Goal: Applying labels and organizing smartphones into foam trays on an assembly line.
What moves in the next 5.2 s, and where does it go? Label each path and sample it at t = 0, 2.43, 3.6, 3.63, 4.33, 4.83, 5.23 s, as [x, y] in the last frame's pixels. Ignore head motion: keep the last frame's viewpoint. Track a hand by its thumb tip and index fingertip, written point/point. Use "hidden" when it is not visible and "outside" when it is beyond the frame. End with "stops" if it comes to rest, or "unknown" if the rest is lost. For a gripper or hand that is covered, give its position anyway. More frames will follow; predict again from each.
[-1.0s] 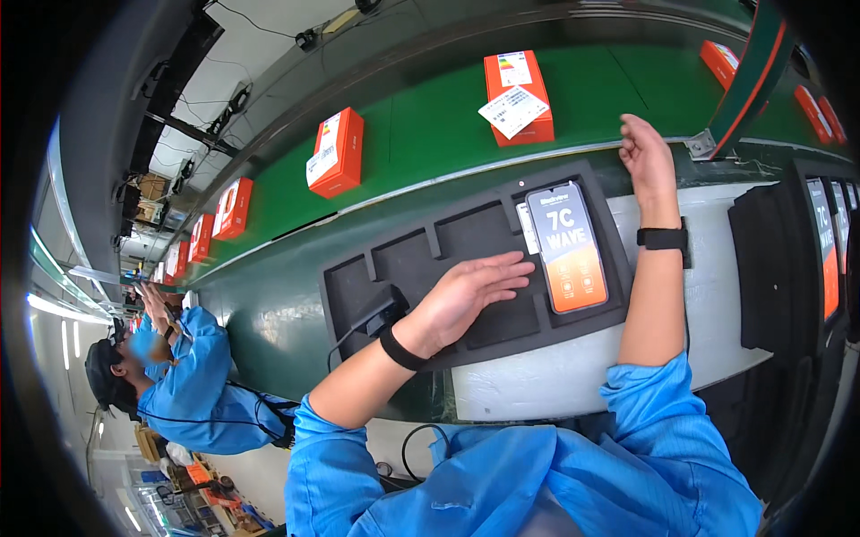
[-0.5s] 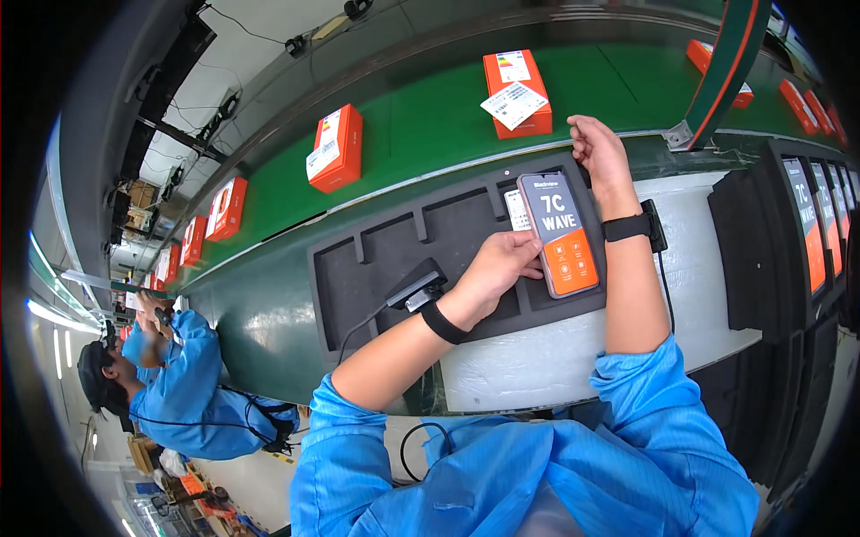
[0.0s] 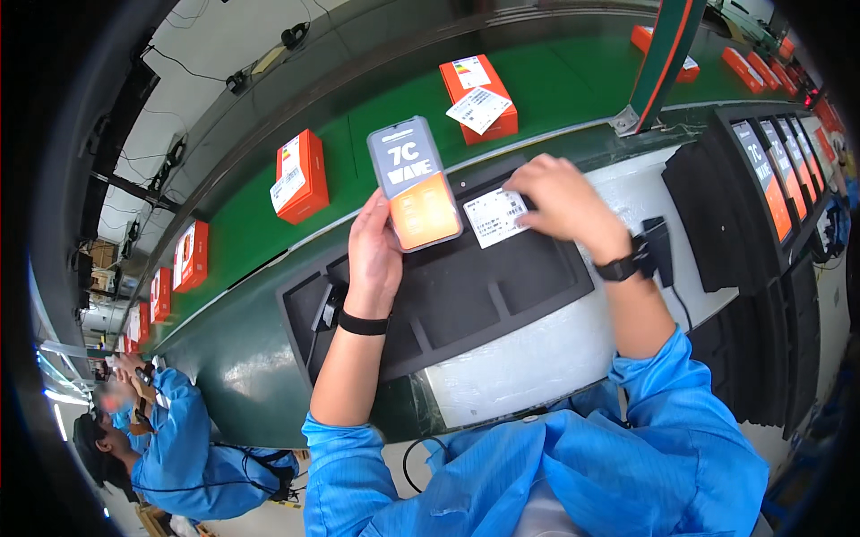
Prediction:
white barcode label: [494, 216] hidden hidden hidden [378, 178] [256, 210] [363, 122]
orange phone box: [191, 255] [181, 235] [191, 250] [192, 250] [205, 248] stops
black foam tray: [437, 282] [437, 282] [437, 282] [437, 282] [437, 282] [437, 282] [327, 329]
left hand: [390, 202]/[405, 183] [192, 254]/[174, 242] [192, 265]/[180, 254] [194, 266]/[181, 255] [216, 276]/[196, 265] [217, 281]/[197, 269] [207, 285]/[202, 277]
right hand: [525, 215]/[515, 187] [580, 201]/[592, 177] [569, 216]/[572, 197] [565, 214]/[570, 196] [258, 230]/[258, 218] [210, 238]/[221, 234] [395, 325]/[422, 292]

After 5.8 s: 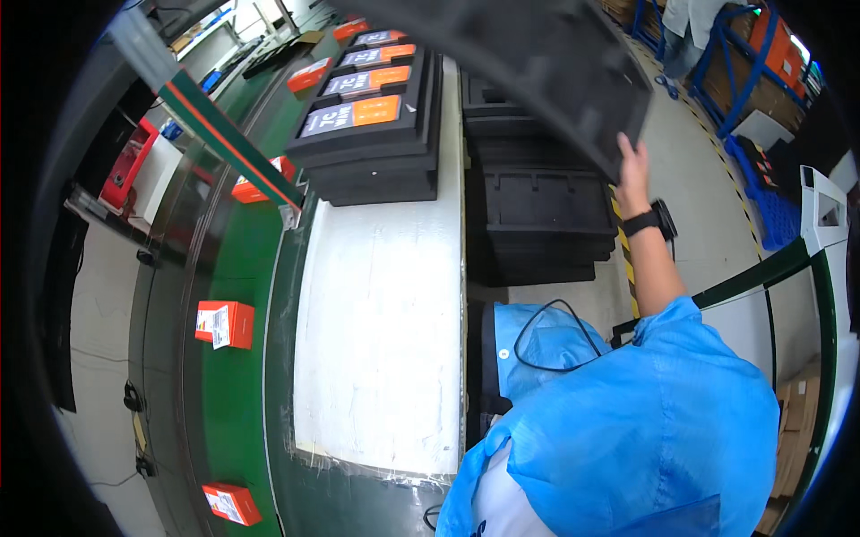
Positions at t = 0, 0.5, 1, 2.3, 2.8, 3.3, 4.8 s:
black foam tray: [524, 60] [555, 186] [549, 201] [521, 147] [521, 147] hidden hidden
stack of black foam trays: [370, 101] [370, 101] [370, 101] [393, 109] [392, 240] [339, 465] [339, 465]
7C Wave smartphone: [351, 115] [351, 115] [351, 115] [323, 135] [308, 383] outside outside
7C Wave smartphone: [367, 81] [367, 81] [367, 81] [371, 95] [347, 290] [327, 508] [327, 508]
7C Wave smartphone: [376, 55] [376, 55] [376, 55] [413, 64] [396, 201] [307, 441] [307, 441]
7C Wave smartphone: [382, 36] [382, 36] [382, 36] [448, 41] [441, 126] [288, 371] [288, 371]
left hand: outside outside [301, 521]/[289, 512] [317, 160]/[320, 162] [328, 452]/[326, 429] outside outside
right hand: [623, 135]/[622, 131] [633, 238]/[633, 235] [621, 204]/[633, 197] [499, 35]/[488, 56] [525, 118]/[502, 126] [313, 221]/[286, 223] [269, 510]/[272, 510]

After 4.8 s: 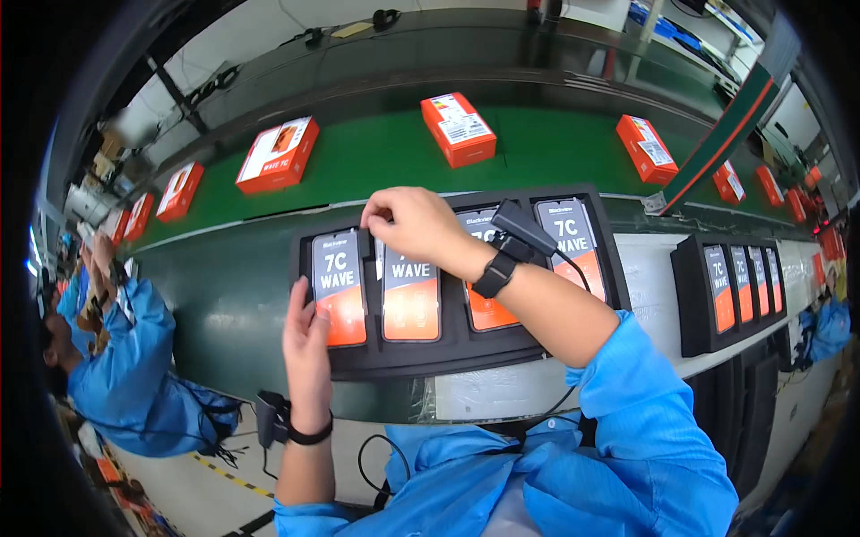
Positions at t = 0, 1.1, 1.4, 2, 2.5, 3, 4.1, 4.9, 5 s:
7C Wave smartphone: [339, 287] [238, 241] [257, 159] [291, 142] hidden hidden hidden hidden hidden
white barcode label: hidden [320, 265] [421, 154] [432, 131] [425, 127] [452, 102] [457, 115] [359, 140] [356, 141]
orange phone box: [281, 153] [281, 153] [281, 153] [281, 153] [337, 131] [361, 90] [341, 126] [392, 134] [392, 134]
left hand: [325, 313]/[312, 284] [220, 267]/[226, 247] [238, 168]/[243, 158] [284, 131]/[272, 117] [318, 122]/[310, 114] [357, 121]/[342, 91] [324, 122]/[330, 112] [346, 145]/[344, 142] [339, 145]/[335, 144]
right hand: [379, 220]/[375, 221] [339, 271]/[345, 247] [431, 156]/[425, 151] [451, 128]/[443, 127] [444, 134]/[444, 141] [471, 107]/[459, 107] [481, 121]/[476, 123] [481, 129]/[478, 127] [484, 133]/[477, 132]

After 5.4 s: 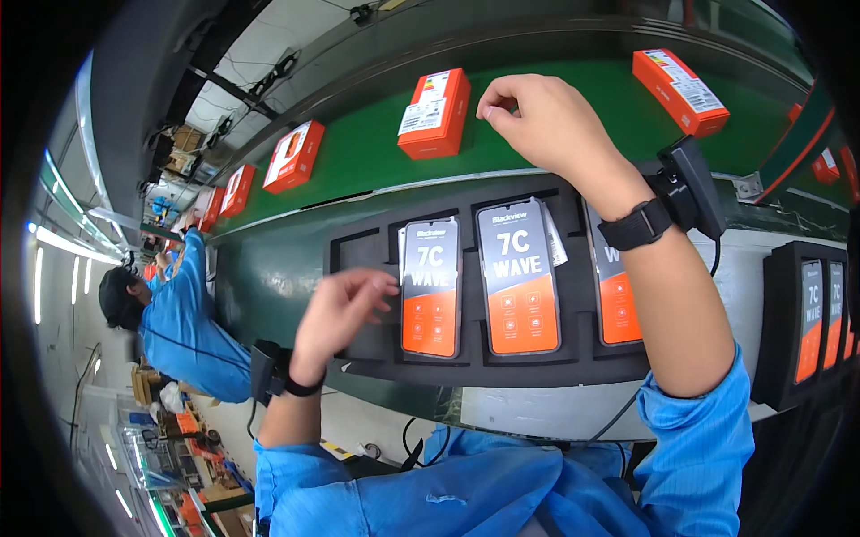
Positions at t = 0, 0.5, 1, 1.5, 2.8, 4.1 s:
7C Wave smartphone: [430, 287] [428, 283] [342, 133] [347, 148] [296, 153] hidden
white barcode label: [402, 251] [405, 251] [408, 252] [389, 269] [366, 288] [367, 289]
orange phone box: [293, 156] [293, 156] [293, 156] [293, 156] [335, 142] [323, 142]
left hand: [380, 281]/[392, 281] [409, 284]/[428, 286] [331, 144]/[343, 132] [341, 151]/[349, 146] [340, 148]/[313, 141] [316, 141]/[320, 134]
right hand: [496, 108]/[496, 107] [465, 157]/[469, 153] [444, 268]/[427, 218] [403, 268]/[406, 252] [373, 275]/[369, 265] [374, 272]/[366, 264]

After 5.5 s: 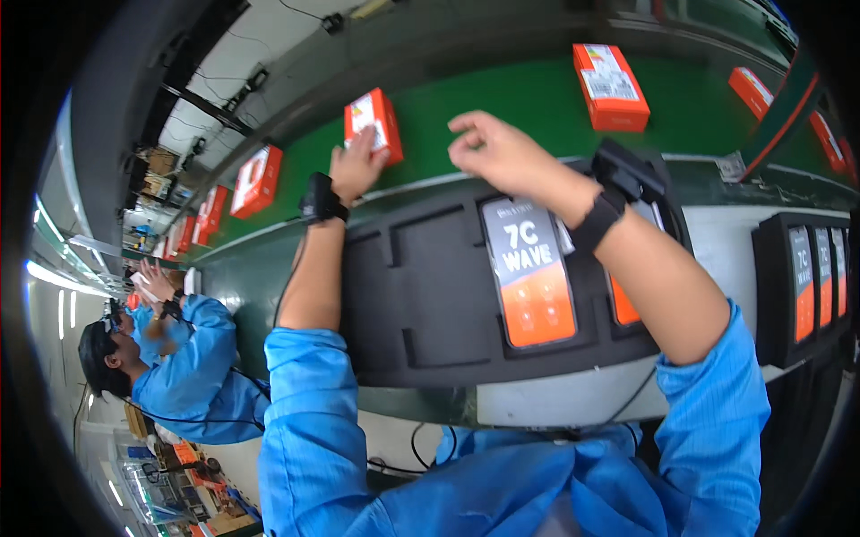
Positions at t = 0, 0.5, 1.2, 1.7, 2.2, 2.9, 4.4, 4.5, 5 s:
7C Wave smartphone: [528, 271] [528, 271] [363, 182] [240, 199] [256, 177] [262, 175] hidden hidden hidden
white barcode label: [564, 238] [564, 238] [564, 238] [535, 253] [514, 269] [480, 268] [400, 281] [399, 279] [346, 175]
orange phone box: [255, 181] [255, 181] [255, 181] [255, 181] [255, 181] [297, 155] [268, 156] [319, 152] [319, 152]
left hand: [385, 153]/[370, 127] [455, 271]/[478, 261] [339, 191]/[356, 175] [223, 208]/[228, 203] [244, 172]/[244, 179] [315, 162]/[294, 152] [270, 156]/[278, 151] [266, 160]/[277, 156] [346, 185]/[353, 181]
right hand: [453, 158]/[453, 130] [478, 139]/[476, 134] [539, 175]/[535, 166] [553, 268]/[519, 218] [515, 254]/[489, 205] [487, 283]/[466, 238] [413, 267]/[409, 264] [409, 265]/[413, 261] [367, 172]/[372, 161]

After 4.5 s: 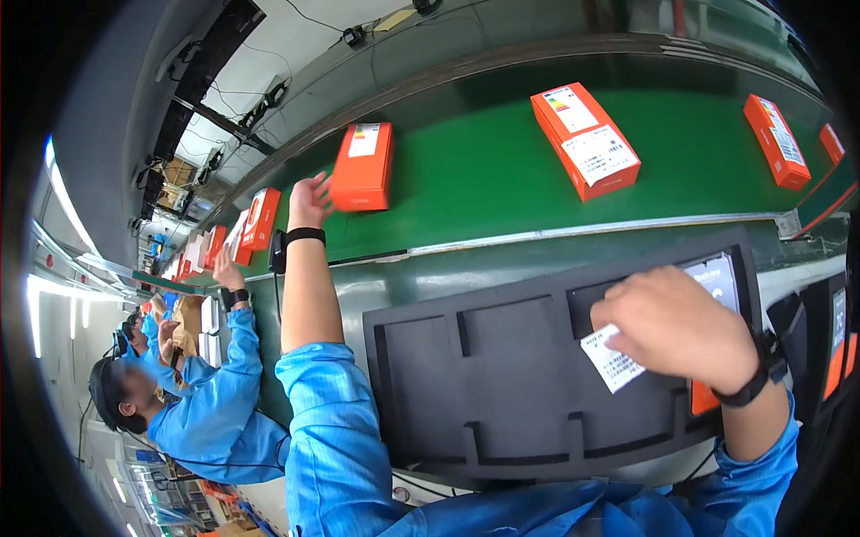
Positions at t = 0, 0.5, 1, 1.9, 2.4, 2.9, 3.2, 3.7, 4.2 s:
7C Wave smartphone: [712, 329] [712, 329] [712, 329] [692, 344] [488, 211] [303, 236] [244, 242] [247, 218] [272, 215]
white barcode label: [614, 356] [536, 204] [410, 182] stops
white barcode label: hidden hidden hidden hidden [692, 301] [547, 296] [538, 315] [524, 342] [490, 342]
left hand: [325, 169]/[339, 164] [515, 218]/[517, 212] [355, 182]/[333, 177] [674, 327]/[684, 327] [457, 224]/[476, 201] [284, 235]/[296, 219] [227, 246]/[230, 241] [232, 219]/[231, 216] [265, 209]/[262, 212]
right hand: [622, 337]/[625, 331] [567, 205]/[560, 189] [589, 185]/[582, 165] [723, 132]/[705, 114] [705, 307]/[696, 257] [555, 296]/[560, 279] [543, 310]/[555, 311] [514, 329]/[546, 336] [482, 330]/[512, 335]

